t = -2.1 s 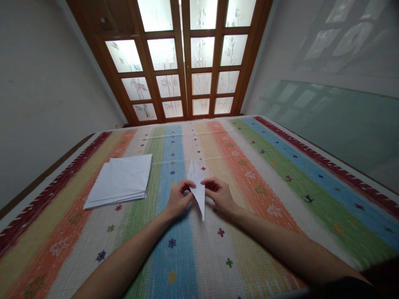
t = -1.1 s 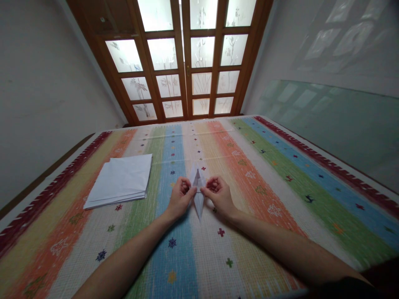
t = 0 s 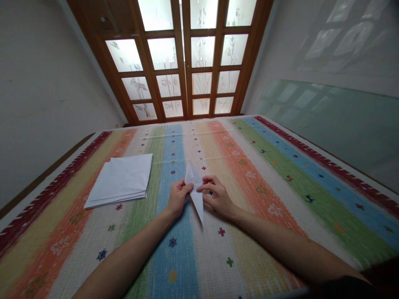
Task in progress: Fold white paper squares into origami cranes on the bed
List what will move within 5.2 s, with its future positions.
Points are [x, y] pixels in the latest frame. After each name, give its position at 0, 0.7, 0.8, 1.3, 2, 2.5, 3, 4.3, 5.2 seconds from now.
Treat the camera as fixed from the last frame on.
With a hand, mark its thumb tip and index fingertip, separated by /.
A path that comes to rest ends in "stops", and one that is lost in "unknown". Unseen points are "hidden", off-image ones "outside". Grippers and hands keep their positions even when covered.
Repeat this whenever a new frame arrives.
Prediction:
white origami crane: [195, 190] [198, 178] [198, 178] [200, 179] [199, 182] [201, 190] [200, 190] [195, 189] [197, 183]
left hand: [194, 185]/[193, 186] [201, 187]/[199, 189] [200, 185]/[199, 186] [197, 187]/[197, 186] [200, 190]/[198, 187] [199, 191]/[197, 192] [199, 190]/[193, 189] [196, 184]/[190, 193] [185, 182]/[193, 194]
right hand: [201, 194]/[197, 192] [202, 187]/[203, 181] [202, 187]/[202, 185] [200, 189]/[204, 187] [201, 190]/[203, 192] [201, 192]/[206, 194] [202, 194]/[208, 195] [196, 200]/[201, 201] [207, 186]/[199, 182]

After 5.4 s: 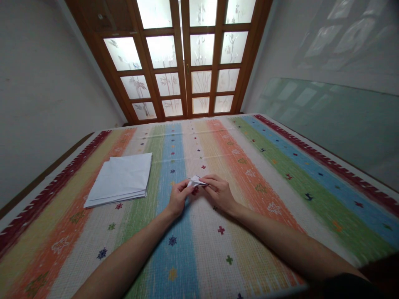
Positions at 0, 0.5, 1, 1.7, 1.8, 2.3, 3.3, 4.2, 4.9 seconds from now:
left hand: [193, 185]/[196, 190] [194, 191]/[193, 197] [193, 194]/[190, 199] [191, 181]/[190, 186] [190, 180]/[189, 185] [181, 172]/[182, 180] [193, 184]/[186, 191] unknown
right hand: [204, 186]/[197, 182] [205, 183]/[202, 188] [205, 183]/[207, 189] [206, 177]/[209, 184] [206, 178]/[208, 185] [215, 176]/[216, 183] [212, 178]/[207, 175] [206, 189]/[206, 191] [213, 189]/[212, 191]

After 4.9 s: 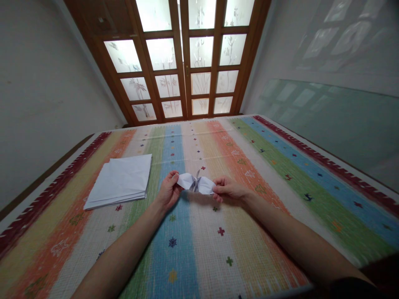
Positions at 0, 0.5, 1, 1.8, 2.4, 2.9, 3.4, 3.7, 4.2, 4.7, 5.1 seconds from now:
white origami crane: [196, 184] [196, 183] [195, 183] [195, 179] [197, 191] [200, 200] [199, 202] [199, 201] [198, 200] [201, 196] [202, 189]
left hand: [180, 173]/[176, 173] [179, 172]/[176, 173] [176, 171]/[174, 172] [187, 180]/[182, 174] [195, 185]/[195, 189] [203, 193]/[201, 199] [203, 193]/[203, 194] [202, 193]/[202, 195] [201, 192]/[202, 196] [201, 190]/[200, 192] [202, 193]/[202, 192]
right hand: [213, 190]/[212, 192] [212, 187]/[211, 187] [213, 189]/[216, 188] [209, 192]/[209, 188] [207, 187]/[206, 181] [207, 191]/[201, 190] [208, 192]/[204, 195] [207, 192]/[204, 195] [206, 192]/[206, 195] [206, 189]/[206, 190] [207, 192]/[204, 196]

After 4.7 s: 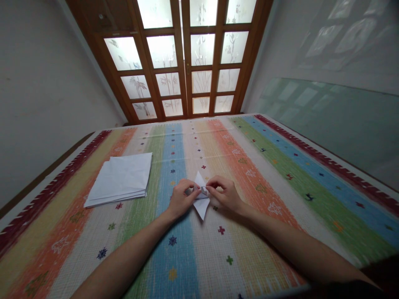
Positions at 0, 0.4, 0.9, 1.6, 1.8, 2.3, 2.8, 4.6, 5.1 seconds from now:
white origami crane: [201, 195] [202, 188] [204, 185] [250, 154] [248, 154] stops
creased white paper square: [123, 175] [123, 175] [123, 175] [123, 175] [123, 175] [123, 175] [123, 175] [202, 184] [204, 188]
left hand: [202, 189]/[200, 191] [202, 192]/[202, 191] [196, 189]/[197, 181] [193, 186]/[193, 180] [192, 186]/[193, 180] [192, 186]/[193, 180] [190, 183]/[189, 176] [200, 213]/[201, 202] [185, 212]/[191, 194]
right hand: [206, 188]/[207, 189] [207, 191]/[204, 195] [213, 179]/[212, 182] [256, 151]/[255, 152] [255, 151]/[254, 152] [248, 153]/[250, 154] [249, 154]/[252, 150] [218, 186]/[211, 182] [222, 186]/[217, 183]

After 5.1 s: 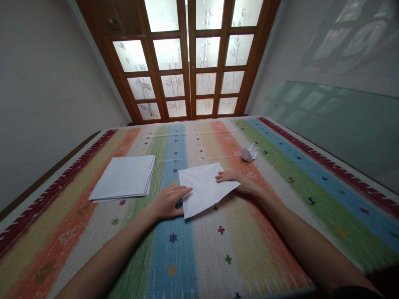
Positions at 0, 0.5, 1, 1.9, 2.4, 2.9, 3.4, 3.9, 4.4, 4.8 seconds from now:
creased white paper square: [204, 188] [202, 169] [203, 179] [193, 186] [194, 187] [200, 203] [205, 185] [206, 185] [205, 187] [205, 189]
left hand: [186, 211]/[192, 194] [183, 177]/[181, 181] [185, 175]/[178, 162] [170, 172]/[172, 171] [190, 188]/[180, 172] [196, 205]/[201, 181] [189, 182]/[180, 165] [187, 187]/[192, 175] [188, 186]/[192, 183] [186, 189]/[193, 182]
right hand: [223, 187]/[218, 184] [222, 174]/[222, 174] [223, 175]/[222, 163] [203, 208]/[196, 190] [215, 202]/[200, 190] [211, 187]/[209, 173] [222, 177]/[223, 178] [222, 178]/[225, 165] [220, 182]/[218, 178] [220, 177]/[217, 177]

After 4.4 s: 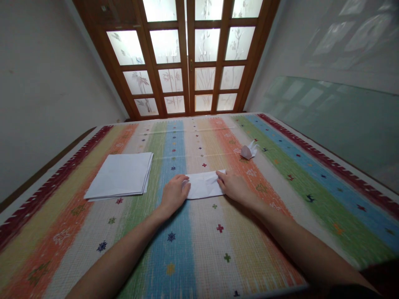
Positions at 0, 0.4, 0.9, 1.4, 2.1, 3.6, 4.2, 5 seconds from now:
creased white paper square: [204, 185] [204, 187] [203, 186] [205, 185] [205, 185] [201, 173] [203, 185] [194, 179]
left hand: [187, 184]/[190, 180] [184, 187]/[192, 179] [184, 189]/[189, 185] [201, 196]/[204, 183] [203, 199]/[202, 183] [189, 175]/[187, 171] [185, 169]/[185, 175] [171, 161]/[170, 161]
right hand: [219, 180]/[217, 176] [219, 175]/[216, 174] [220, 176]/[216, 174] [220, 175]/[219, 173] [220, 175]/[220, 174] [210, 168]/[210, 157] [198, 171]/[204, 179] [201, 174]/[208, 178]

